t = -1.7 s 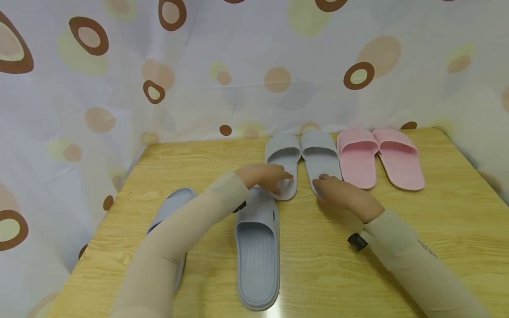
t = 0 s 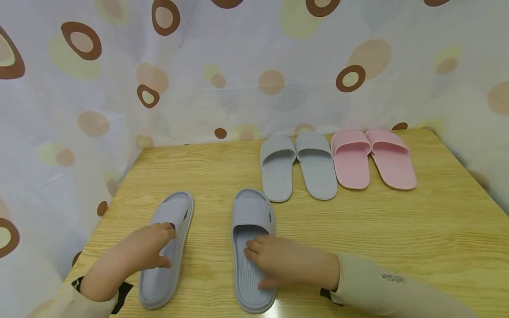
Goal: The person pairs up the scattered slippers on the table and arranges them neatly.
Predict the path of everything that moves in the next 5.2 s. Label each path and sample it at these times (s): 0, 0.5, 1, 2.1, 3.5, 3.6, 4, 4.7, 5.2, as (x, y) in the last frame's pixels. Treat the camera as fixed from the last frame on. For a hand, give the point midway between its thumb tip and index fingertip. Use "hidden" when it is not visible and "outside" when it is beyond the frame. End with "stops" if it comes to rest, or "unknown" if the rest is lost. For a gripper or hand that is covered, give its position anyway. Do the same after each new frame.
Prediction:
lavender-gray slipper: (167, 247) (166, 245) (169, 245) (177, 238) (186, 223) (187, 220) (190, 214) (199, 201) (201, 196)
lavender-gray slipper: (254, 247) (254, 247) (254, 247) (247, 232) (244, 207) (244, 205) (243, 201) (243, 196) (243, 194)
left hand: (184, 250) (181, 264) (180, 266) (188, 255) (196, 242) (197, 240) (201, 231) (211, 216) (216, 209)
right hand: (258, 265) (255, 277) (255, 282) (249, 266) (247, 237) (246, 235) (247, 230) (247, 225) (246, 222)

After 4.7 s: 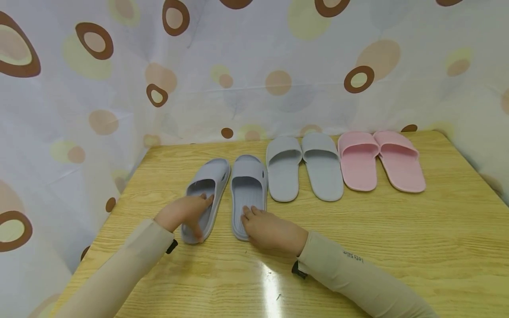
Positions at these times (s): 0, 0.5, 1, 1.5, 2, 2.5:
lavender-gray slipper: (206, 198) (209, 193) (212, 188) (213, 184) (215, 180) hidden
lavender-gray slipper: (249, 195) (249, 193) (249, 189) (248, 185) (248, 180) hidden
left hand: (216, 214) (222, 208) (225, 203) (228, 198) (231, 193) unknown
right hand: (252, 224) (251, 221) (251, 215) (250, 211) (249, 206) unknown

